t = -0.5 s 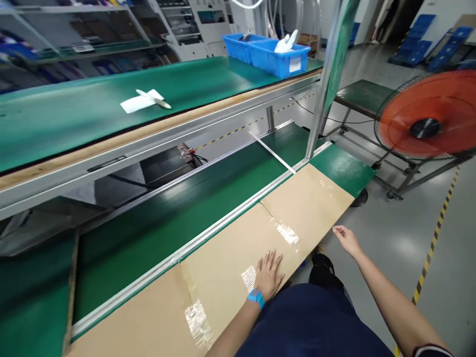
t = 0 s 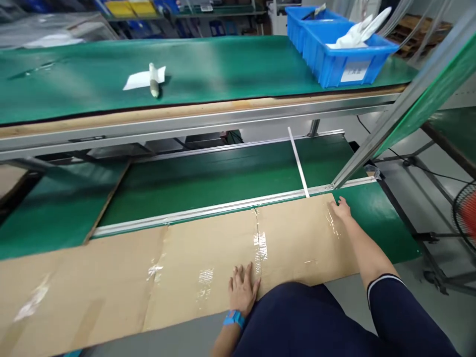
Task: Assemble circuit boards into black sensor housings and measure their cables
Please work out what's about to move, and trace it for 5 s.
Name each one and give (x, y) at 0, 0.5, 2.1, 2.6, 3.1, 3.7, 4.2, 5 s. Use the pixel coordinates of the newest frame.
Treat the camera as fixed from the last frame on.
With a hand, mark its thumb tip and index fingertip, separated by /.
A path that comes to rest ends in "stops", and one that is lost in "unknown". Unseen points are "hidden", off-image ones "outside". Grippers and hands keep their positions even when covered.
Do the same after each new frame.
left hand: (254, 281)/(248, 267) (254, 280)/(248, 267) (258, 209)/(250, 208) (255, 205)/(252, 208) (253, 207)/(251, 210) (250, 210)/(246, 211) (247, 220)/(241, 213) (95, 314)/(93, 309)
right hand: (332, 202)/(336, 200) (323, 190)/(324, 193) unknown

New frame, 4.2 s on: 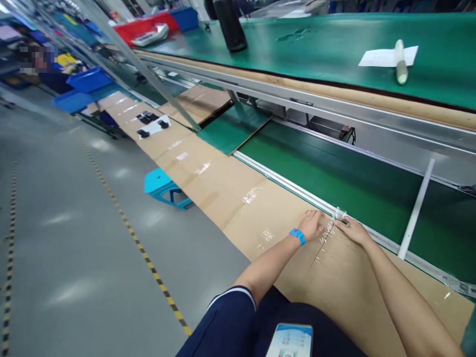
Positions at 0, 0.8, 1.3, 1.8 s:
left hand: (327, 229)/(325, 219) (215, 201)/(215, 198) (219, 202)/(218, 200) (219, 203)/(218, 201)
right hand: (334, 223)/(336, 222) (267, 177)/(269, 183) stops

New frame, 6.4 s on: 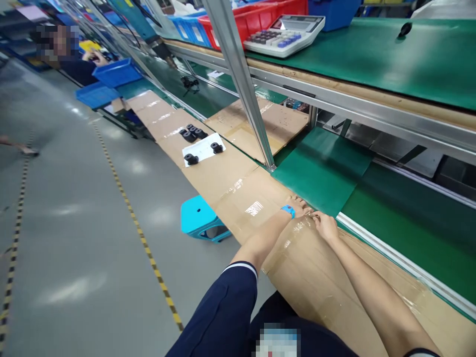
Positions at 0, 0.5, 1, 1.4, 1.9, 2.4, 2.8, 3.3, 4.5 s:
black sensor housing: (191, 159) (191, 159) (191, 159) (191, 159) (191, 159) (191, 159) (191, 159) hidden (225, 123)
black sensor housing: (216, 148) (216, 148) (216, 148) (216, 148) (216, 148) (216, 148) (216, 148) (216, 148) (221, 128)
left hand: (306, 198)/(306, 200) (301, 214)/(300, 210) (254, 220)/(265, 211) (221, 200)/(224, 188) (214, 193)/(223, 182) (212, 192)/(222, 181) (199, 168)/(197, 158) (196, 154)/(202, 150) (219, 130)/(222, 121)
right hand: (314, 220)/(311, 217) (294, 192)/(299, 201) (257, 173)/(264, 174) (257, 167)/(263, 171) (252, 164)/(256, 170) (243, 158)/(253, 162) (243, 160)/(253, 163) (243, 160)/(252, 165) (239, 160)/(248, 162)

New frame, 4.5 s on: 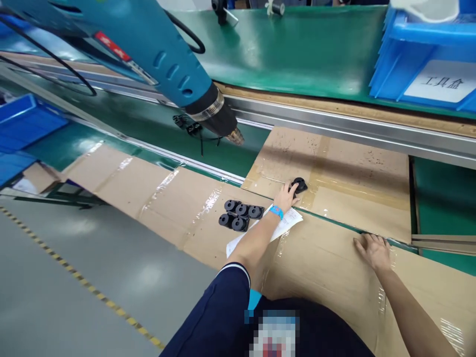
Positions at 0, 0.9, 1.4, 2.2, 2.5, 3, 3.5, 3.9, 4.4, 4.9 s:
white printed paper sheets: (277, 225) (263, 252) (298, 234) (319, 205) (313, 198) stops
black sensor housing: (300, 184) (299, 186) (299, 186) (305, 168) (342, 196) stops
black sensor housing: (292, 191) (288, 195) (288, 195) (295, 171) (307, 182) (325, 198) stops
black sensor housing: (256, 211) (256, 211) hidden hidden hidden hidden (257, 210) (255, 211) (257, 210) (282, 190)
black sensor housing: (239, 224) (239, 224) (239, 224) (239, 224) (239, 224) (239, 224) (239, 225) (237, 225) (241, 224) (291, 182)
black sensor housing: (231, 205) (231, 205) (231, 205) (231, 205) (231, 205) (231, 205) (230, 206) (230, 205) (227, 190) (264, 171)
black sensor housing: (225, 220) (225, 220) (225, 220) (225, 220) (225, 220) (225, 220) (228, 222) (228, 221) (229, 201) (264, 182)
left hand: (299, 199)/(297, 184) (274, 241)/(276, 231) (270, 211)/(269, 195) (305, 175)/(301, 166) (339, 201)/(345, 193) (277, 209)/(272, 195) (228, 231)/(234, 213) (226, 227)/(235, 211) (227, 209)/(230, 190) (262, 188)/(267, 170)
right hand: (356, 241)/(364, 237) (282, 236)/(285, 231) (321, 232)/(320, 232) (349, 204)/(347, 209) (346, 203)/(353, 199) (307, 244)/(306, 242) (247, 225)/(237, 215) (237, 224)/(236, 215) (244, 218)/(243, 211) (280, 194)/(283, 189)

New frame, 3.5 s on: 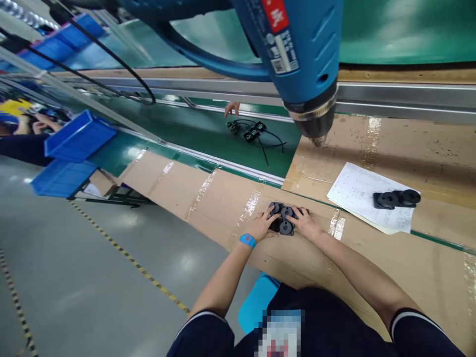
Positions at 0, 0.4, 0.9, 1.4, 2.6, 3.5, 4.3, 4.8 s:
black sensor housing: (302, 212) (300, 213) (302, 212) (330, 190) (358, 189) stops
black sensor housing: (286, 228) (284, 229) (288, 227) (342, 182) stops
black sensor housing: (287, 212) (287, 211) (288, 210) hidden (328, 163) stops
black sensor housing: (274, 208) (274, 207) (273, 192) (308, 170) stops
black sensor housing: (274, 225) (275, 224) (276, 204) (310, 183) stops
left hand: (276, 234)/(281, 215) (273, 230)/(280, 214) (275, 212)/(277, 193) (308, 189)/(314, 170) (328, 208)/(328, 210) (321, 191)/(323, 193) (307, 219)/(310, 210) (237, 216)/(236, 207)
right hand: (296, 229)/(285, 218) (287, 228)/(283, 218) (293, 221)/(290, 214) (335, 197)/(335, 190) (345, 218)/(351, 219) (345, 217)/(347, 220) (304, 206)/(311, 208) (263, 184)/(269, 187)

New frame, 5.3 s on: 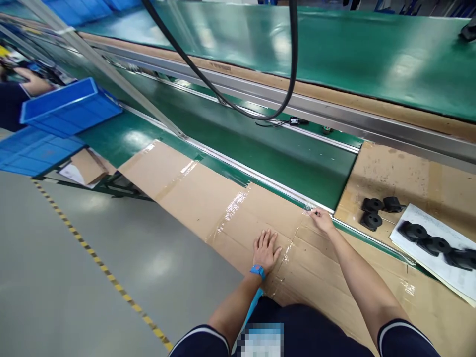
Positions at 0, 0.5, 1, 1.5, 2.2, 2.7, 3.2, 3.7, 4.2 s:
left hand: (278, 248)/(276, 234) (280, 248)/(276, 233) (258, 257)/(263, 239) (226, 228)/(230, 213) (232, 185)/(232, 183) (191, 205)/(201, 195) (165, 202)/(175, 190) (174, 170)/(179, 164) (184, 160)/(185, 161)

